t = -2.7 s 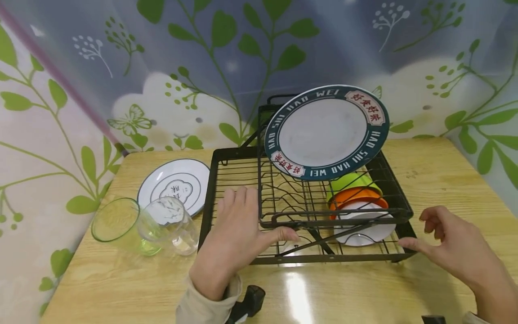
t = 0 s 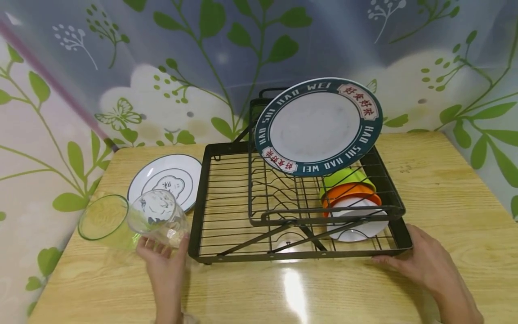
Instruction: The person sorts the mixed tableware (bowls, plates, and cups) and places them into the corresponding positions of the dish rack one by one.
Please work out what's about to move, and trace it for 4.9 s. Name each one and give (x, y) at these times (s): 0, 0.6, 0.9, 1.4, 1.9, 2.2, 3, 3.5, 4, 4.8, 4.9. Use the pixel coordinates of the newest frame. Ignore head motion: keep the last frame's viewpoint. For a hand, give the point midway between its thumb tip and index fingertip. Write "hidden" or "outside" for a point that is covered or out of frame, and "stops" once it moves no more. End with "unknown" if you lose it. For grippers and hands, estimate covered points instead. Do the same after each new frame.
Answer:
clear drinking glass: (160, 221) (160, 219) (160, 218) (166, 213) (174, 204) (181, 199) (200, 192) (211, 183) (211, 173) (219, 173) (222, 173)
left hand: (172, 230) (182, 227) (182, 227) (178, 223) (184, 216) (197, 213) (209, 209) (213, 197) (209, 186) (216, 166) (220, 164)

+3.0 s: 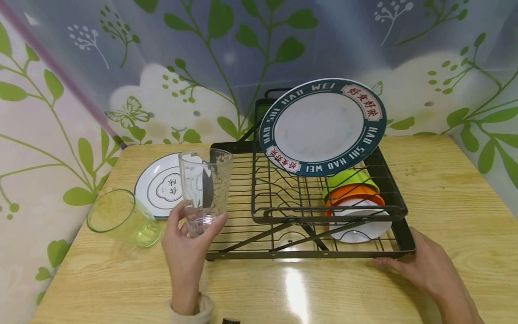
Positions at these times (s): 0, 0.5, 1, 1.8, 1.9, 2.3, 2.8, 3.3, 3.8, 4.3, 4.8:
clear drinking glass: (205, 189) (216, 180) (216, 171) (224, 171) (226, 171) (232, 176) (240, 172) (241, 171) stops
left hand: (213, 206) (217, 195) (214, 184) (221, 164) (225, 162) (234, 166) (240, 164) (240, 172) (240, 170) (223, 175) (162, 199)

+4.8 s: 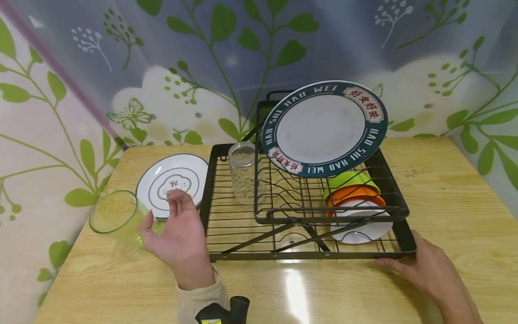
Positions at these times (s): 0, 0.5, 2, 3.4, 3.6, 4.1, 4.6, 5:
green drinking glass: (124, 219) (124, 219) (126, 216) (182, 190) (197, 191) (224, 200) (238, 205) (241, 205)
left hand: (164, 200) (150, 216) (127, 217) (189, 186) (204, 189) (229, 199) (242, 207) (244, 207)

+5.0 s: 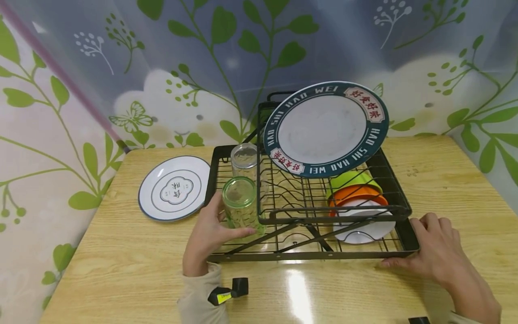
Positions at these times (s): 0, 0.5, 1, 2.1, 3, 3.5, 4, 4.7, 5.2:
white plate with thin blue rim and central characters: (176, 189) (176, 189) (176, 189) (176, 189) (176, 189) (171, 196) (171, 197) (169, 199) (161, 195)
left hand: (247, 208) (248, 208) (251, 208) (189, 203) (188, 209) (183, 217) (171, 221) (180, 216) (173, 212)

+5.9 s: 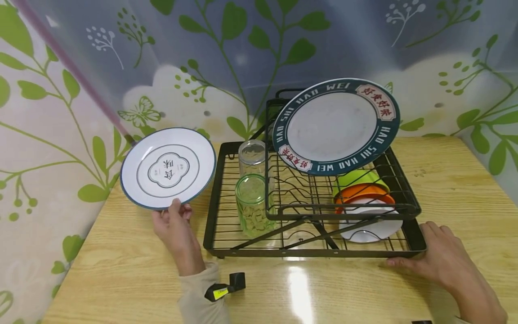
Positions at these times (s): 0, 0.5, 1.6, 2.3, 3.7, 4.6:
white plate with thin blue rim and central characters: (168, 169) (173, 164) (169, 132) (177, 115) (253, 102) (347, 152)
left hand: (178, 194) (178, 190) (179, 179) (192, 174) (241, 168) (275, 171)

